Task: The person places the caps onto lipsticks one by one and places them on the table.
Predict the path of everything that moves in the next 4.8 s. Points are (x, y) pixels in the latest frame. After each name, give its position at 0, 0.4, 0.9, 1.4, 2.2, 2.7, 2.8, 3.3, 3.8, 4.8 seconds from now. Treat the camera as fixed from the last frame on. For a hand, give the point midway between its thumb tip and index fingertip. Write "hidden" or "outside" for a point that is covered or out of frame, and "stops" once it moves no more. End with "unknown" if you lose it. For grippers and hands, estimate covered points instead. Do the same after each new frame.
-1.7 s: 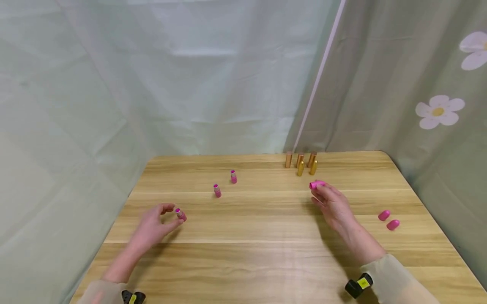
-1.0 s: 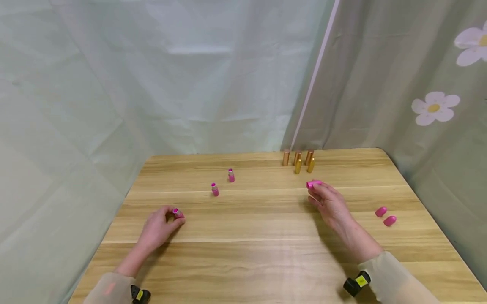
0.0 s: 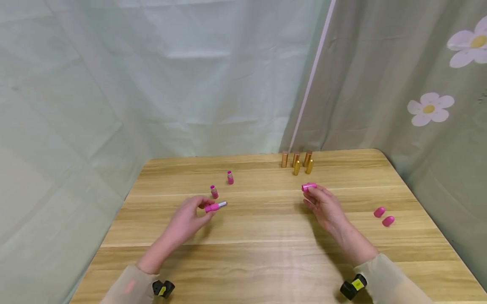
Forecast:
pink lipstick base: (214, 207) (236, 195) (258, 189) (261, 191) (263, 191) (265, 193) (266, 193) (265, 195) (270, 198) (284, 174)
pink lipstick cap: (309, 187) (304, 185) (285, 187) (277, 190) (277, 189) (278, 191) (279, 192) (275, 188) (278, 190) (285, 169)
left hand: (206, 209) (228, 198) (250, 192) (256, 193) (256, 193) (259, 195) (260, 195) (260, 198) (264, 201) (266, 229)
right hand: (301, 188) (295, 187) (276, 188) (268, 191) (267, 191) (267, 192) (268, 193) (265, 190) (267, 193) (277, 173)

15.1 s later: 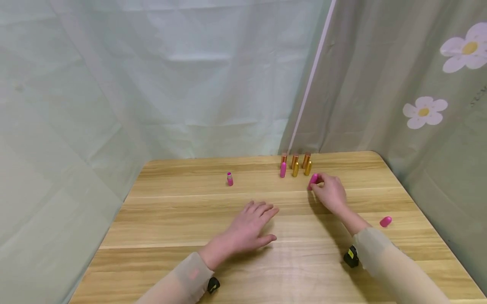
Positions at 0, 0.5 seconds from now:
left hand: (269, 223) (282, 228)

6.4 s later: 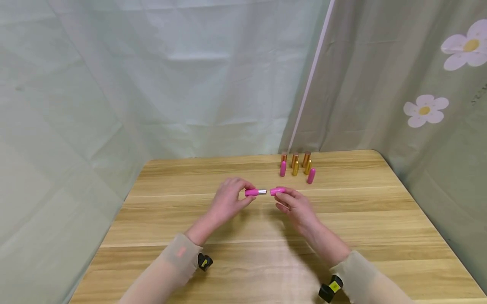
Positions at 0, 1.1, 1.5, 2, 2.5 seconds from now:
pink lipstick base: (253, 193) (258, 195) (259, 197) (262, 201) (278, 200)
left hand: (247, 196) (254, 198) (256, 199) (257, 202) (257, 208)
right hand: (269, 192) (262, 195) (262, 195) (260, 197) (271, 197)

